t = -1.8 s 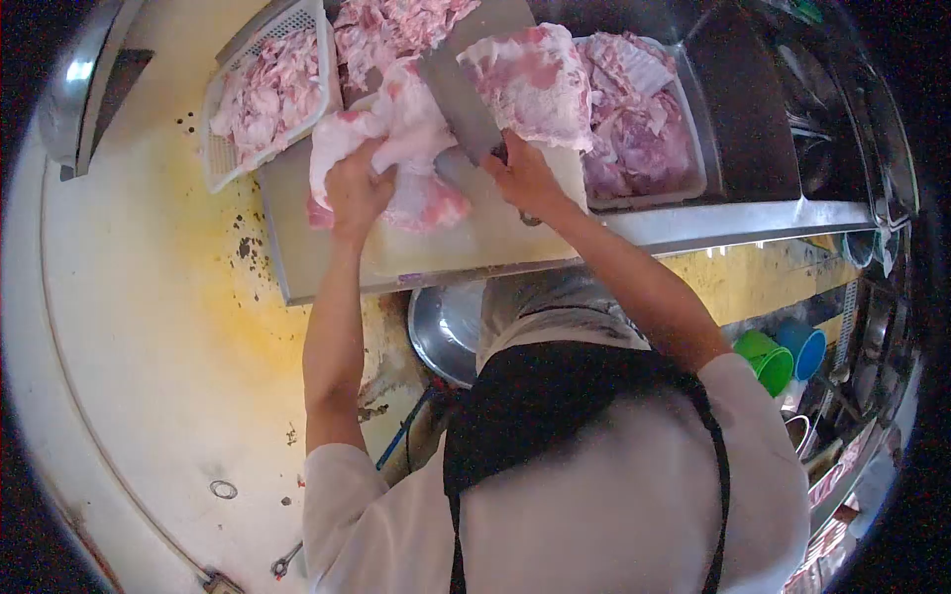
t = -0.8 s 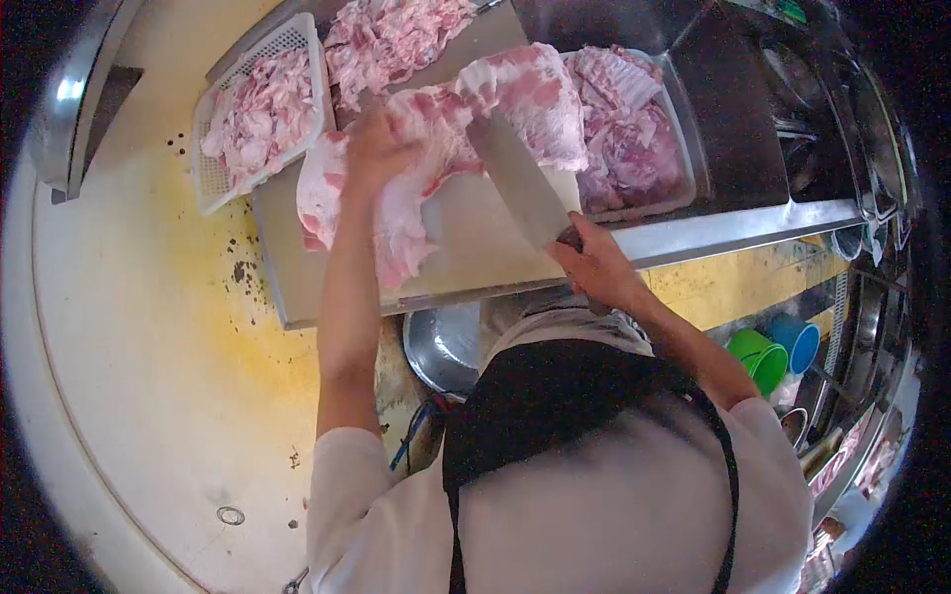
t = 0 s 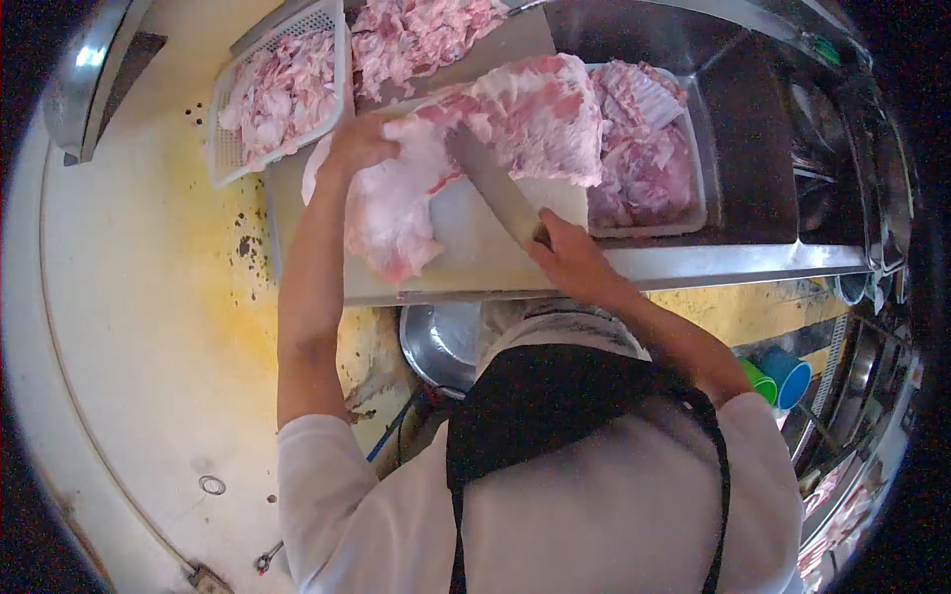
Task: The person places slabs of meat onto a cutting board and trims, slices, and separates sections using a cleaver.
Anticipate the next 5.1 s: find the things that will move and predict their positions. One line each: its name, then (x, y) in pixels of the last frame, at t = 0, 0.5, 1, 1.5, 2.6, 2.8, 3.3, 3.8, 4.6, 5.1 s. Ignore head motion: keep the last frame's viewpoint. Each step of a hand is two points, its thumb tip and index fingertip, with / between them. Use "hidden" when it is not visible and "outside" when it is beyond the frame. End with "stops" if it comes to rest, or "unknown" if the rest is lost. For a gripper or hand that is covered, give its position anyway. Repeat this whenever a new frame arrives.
steel cleaver: (501, 190) (517, 199) (503, 131) (456, 121) (451, 148) (444, 169) (516, 196) (489, 180) (590, 252) (607, 201)
large pale flap of pork skin: (389, 193) (389, 198) (372, 205) (385, 205) (355, 214) (351, 217) (310, 231) (328, 225) stops
small pink meat scrap: hidden hidden hidden hidden hidden hidden hidden (446, 185) (486, 201) (249, 117)
left hand: (398, 154)/(406, 122) (407, 153)/(398, 125) (426, 166)/(407, 136) (404, 141)/(405, 139) (272, 208)/(275, 203) (274, 225)/(277, 217) (207, 215)/(208, 209) (430, 186)/(424, 177) (496, 215)/(493, 208) (265, 113)/(258, 104)
right hand: (529, 245)/(536, 224) (552, 253)/(566, 242) (519, 181)/(525, 184) (481, 182)/(494, 170) (479, 192)/(489, 184) (471, 208)/(487, 195) (556, 248)/(563, 227) (537, 214)/(536, 191) (627, 302)/(640, 286) (625, 259)/(627, 255)

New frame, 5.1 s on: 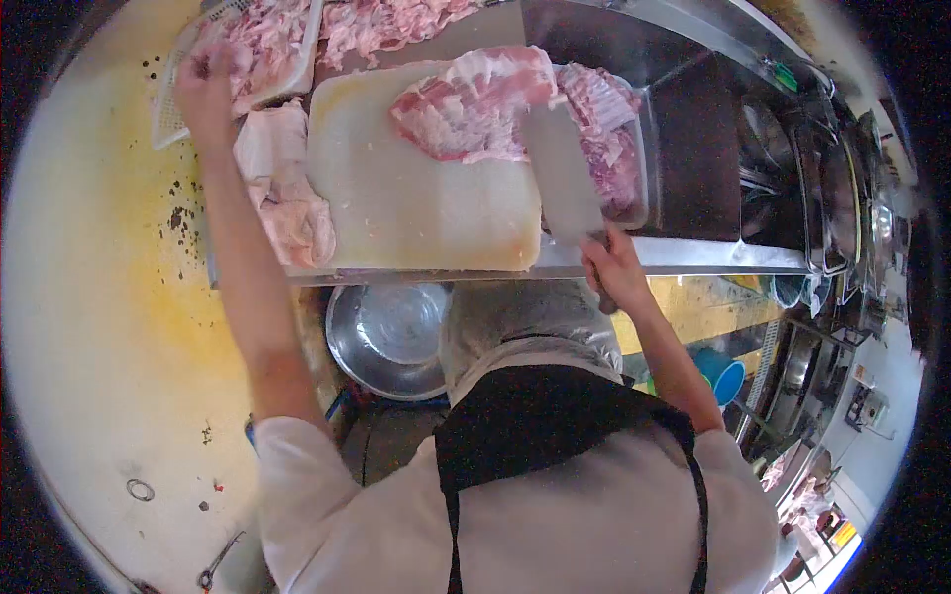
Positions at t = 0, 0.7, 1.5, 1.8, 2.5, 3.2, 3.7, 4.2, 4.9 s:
steel cleaver: (568, 181) (513, 82) (495, 170) (506, 156) (497, 95) (460, 95) (534, 172) (633, 182) (666, 165)
large marbled pork slab: (475, 104) (475, 104) (475, 104) (532, 89) (566, 82) (566, 82) (566, 82) (566, 92) (640, 22)
small white piece of fat: hidden hidden (457, 132) (470, 119) (411, 68) (383, 66) hidden hidden hidden
left hand: (235, 50)/(230, 42) (380, 176)/(383, 174) (349, 168)/(349, 164) (440, 120)/(435, 108) (410, 71)/(413, 64) (380, 69)/(384, 68) (267, 28)/(263, 22) (489, 90)/(479, 78) outside
right hand: (584, 238)/(583, 236) (527, 128)/(524, 134) (502, 204)/(503, 207) (530, 203)/(527, 204) (497, 140)/(502, 145) (459, 139)/(462, 144) (563, 232)/(559, 220) (627, 230)/(625, 229) (662, 211)/(657, 209)

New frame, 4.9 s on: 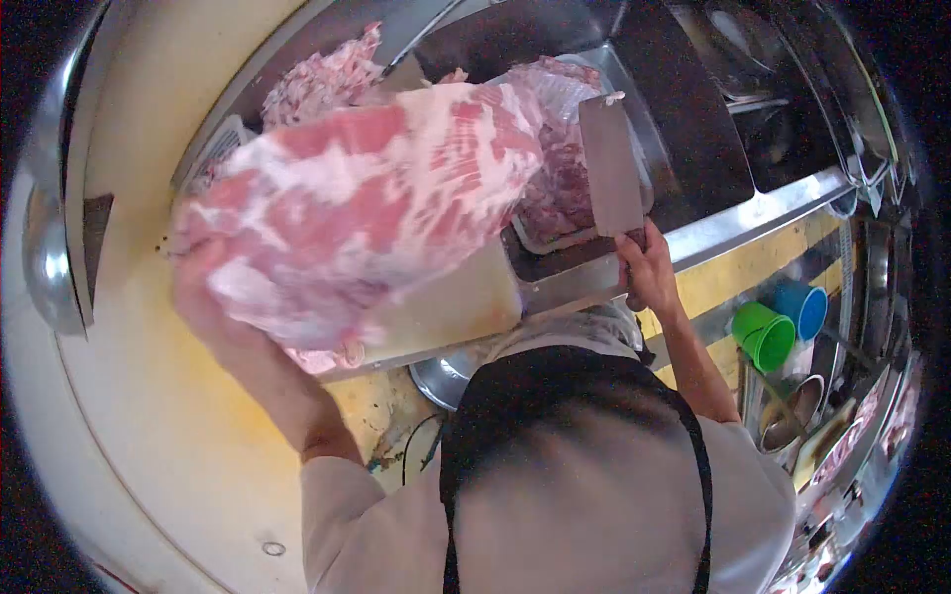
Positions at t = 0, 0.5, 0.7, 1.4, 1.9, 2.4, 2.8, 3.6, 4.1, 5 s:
steel cleaver: (614, 175) (507, 240) (484, 274) (398, 275) (367, 270) (431, 281) (330, 277) (466, 298) (507, 261) (447, 219)
large marbled pork slab: (364, 200) (372, 217) stops
thin strip of pork trimming: hidden hidden hidden (361, 280) (375, 270) (346, 293) (351, 291) (361, 277) (360, 335) (424, 320)
left hand: (217, 241)/(213, 186) (369, 259)/(339, 247) (380, 288)/(386, 283) (368, 292)/(358, 289) (372, 275)/(358, 272) (349, 319)/(342, 321) (311, 278)/(301, 270) (353, 270)/(343, 264) (352, 331)/(360, 328) (419, 323)/(416, 317)
right hand: (622, 235)/(620, 229) (545, 299)/(549, 276) (535, 316)/(534, 294) (453, 287)/(443, 267) (408, 275)/(402, 260) (485, 302)/(477, 277) (374, 284)/(366, 267) (521, 332)/(518, 305) (549, 312)/(560, 288) (509, 231)/(504, 209)

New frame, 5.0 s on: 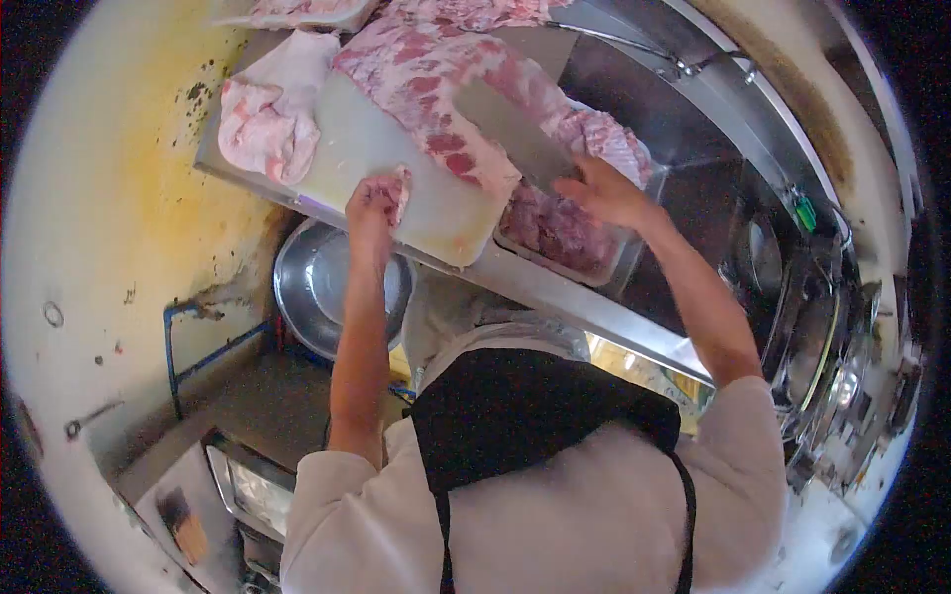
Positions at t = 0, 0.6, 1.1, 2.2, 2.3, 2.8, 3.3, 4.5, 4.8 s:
steel cleaver: (520, 137) (530, 198) (518, 163) (507, 149) (500, 101) (478, 93) (465, 200) (521, 247) (489, 258)
large marbled pork slab: (443, 92) (458, 104) (447, 94) (434, 85) (434, 85) (434, 85) (434, 85) (454, 94) (462, 100)
thin strip of pork trimming: (395, 195) (431, 159) (452, 176) (269, 8) hidden hidden hidden hidden hidden
left hand: (389, 193)/(392, 185) (439, 146)/(446, 151) (456, 166)/(451, 178) outside (345, 33)/(350, 42) (354, 76)/(356, 84) (403, 85)/(400, 84) (386, 31)/(379, 15) (394, 38)/(381, 18)
right hand: (560, 186)/(559, 173) (565, 248)/(559, 235) (548, 218)/(544, 197) (506, 204)/(507, 208) (490, 150)/(490, 154) (460, 134)/(459, 136) (453, 258)/(460, 255) (496, 311)/(505, 309) (488, 327)/(501, 318)

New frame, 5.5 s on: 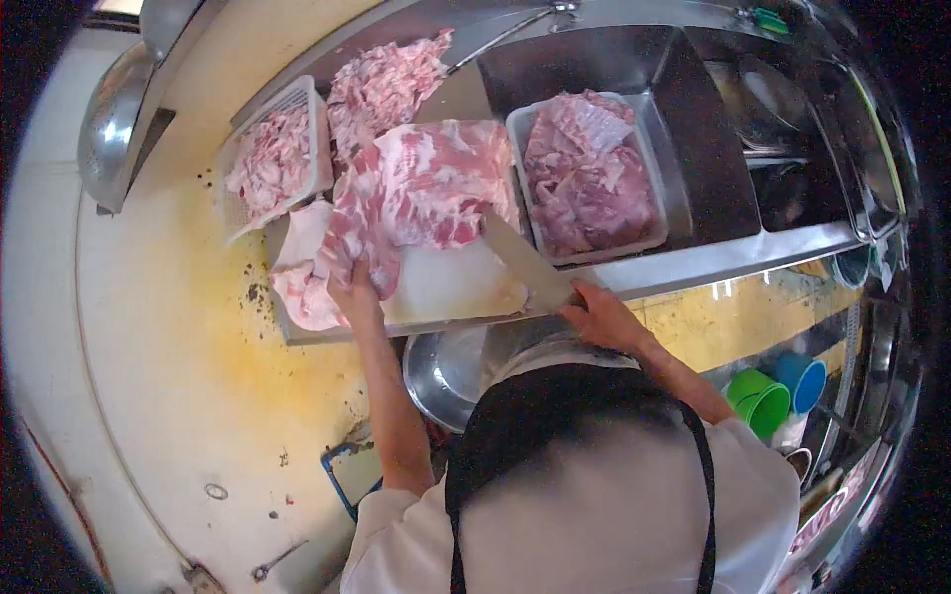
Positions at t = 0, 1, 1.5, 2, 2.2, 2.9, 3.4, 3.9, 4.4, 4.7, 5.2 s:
steel cleaver: (529, 264) (470, 177) (447, 175) (468, 273) (489, 237) (446, 250) (431, 250) (414, 222) (422, 195) (408, 217) (391, 207)
large marbled pork slab: (419, 193) (418, 238) (417, 245) (411, 253) (410, 246) (409, 240) (406, 244) (403, 236) (410, 251) (406, 263) (405, 264)
fatty pork offcut: hidden hidden hidden hidden hidden hidden (378, 179) (369, 182) (372, 181) (354, 207) (350, 219)
left hand: (364, 256)/(351, 242) (413, 174)/(396, 147) (393, 167)/(393, 149) (441, 181)/(441, 168) (413, 172)/(403, 163) (367, 165)/(372, 151) (352, 172)/(362, 156) (345, 183)/(355, 167) (378, 184)/(354, 179) (347, 200)/(343, 195) (331, 209)/(338, 198)
right hand: (565, 312)/(569, 288) (478, 221)/(480, 224) (452, 215)/(459, 210) (497, 325)/(508, 312) (506, 295)/(514, 282) (464, 299)/(469, 288) (444, 297)/(454, 288) (420, 261)/(431, 247) (438, 234)/(447, 235) (429, 257)/(434, 256) (402, 246)/(408, 233)

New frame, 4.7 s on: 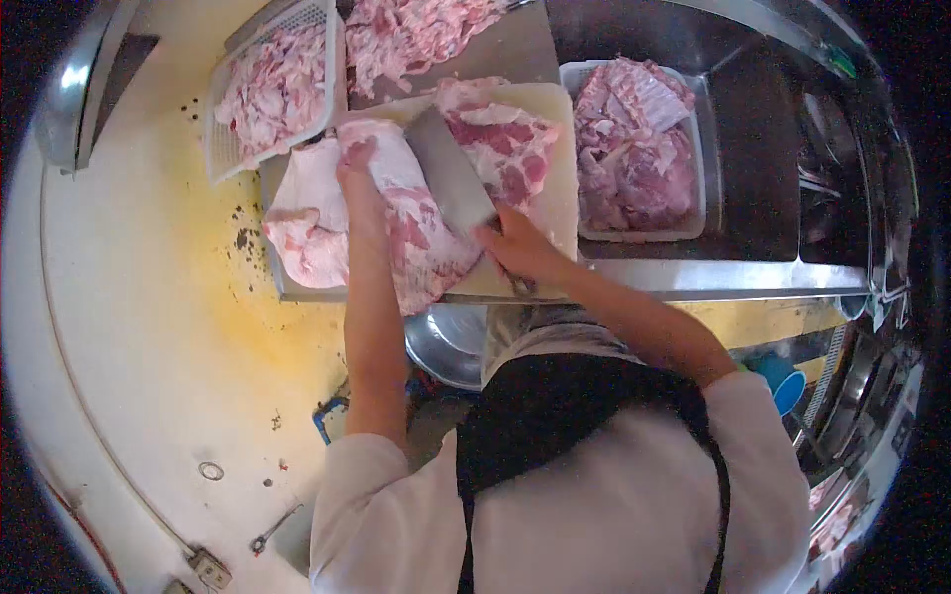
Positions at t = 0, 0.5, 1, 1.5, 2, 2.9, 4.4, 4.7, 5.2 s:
steel cleaver: (452, 175) (430, 159) (411, 144) (413, 187) (494, 225) (467, 120) (429, 169) (412, 228) (515, 225)
large marbled pork slab: (434, 223) (432, 223) (409, 226) (400, 235) (423, 212) (445, 209) (417, 222) stops
fatty pork offcut: (379, 153) (372, 167) (340, 156) (298, 174) (209, 207) (313, 187) hidden hidden hidden
small pink pork trimming: hidden hidden hidden hidden hidden (426, 117) (351, 119) (332, 123) hidden
left hand: (371, 144)/(363, 136) (348, 153)/(357, 138) (337, 134)/(328, 119) (282, 157)/(265, 143) (206, 205)/(190, 212) (426, 116)/(424, 103) (344, 105)/(349, 102) (318, 104)/(324, 97) outside
right hand: (476, 229)/(478, 225) (441, 210)/(447, 193) (419, 186)/(430, 181) (433, 241)/(441, 231) (526, 282)/(531, 272) (483, 167)/(484, 152) (437, 208)/(445, 213) (436, 267)/(444, 266) (549, 290)/(550, 271)

